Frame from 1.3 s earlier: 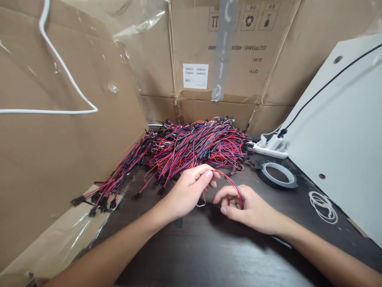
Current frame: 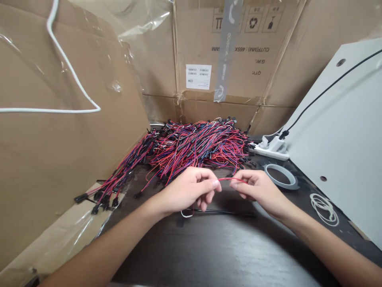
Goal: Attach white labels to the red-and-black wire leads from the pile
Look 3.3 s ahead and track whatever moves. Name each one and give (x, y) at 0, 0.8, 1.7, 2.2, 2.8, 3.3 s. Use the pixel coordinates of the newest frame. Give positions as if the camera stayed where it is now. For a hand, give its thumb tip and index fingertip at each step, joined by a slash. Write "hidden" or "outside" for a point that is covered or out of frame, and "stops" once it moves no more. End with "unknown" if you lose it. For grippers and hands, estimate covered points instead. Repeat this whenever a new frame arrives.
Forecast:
red-and-black wire lead with black sleeve: (224, 179) (218, 164) (217, 165) (216, 165) (218, 186) (219, 192)
left hand: (221, 181)/(219, 192) (209, 168)/(207, 175) (203, 171)/(204, 179) (206, 173)/(206, 179) (213, 185)/(213, 192) (211, 191)/(210, 195)
right hand: (229, 183)/(234, 189) (241, 169)/(242, 180) (242, 168)/(242, 179) (240, 169)/(243, 182) (225, 198)/(230, 199) (228, 198)/(233, 201)

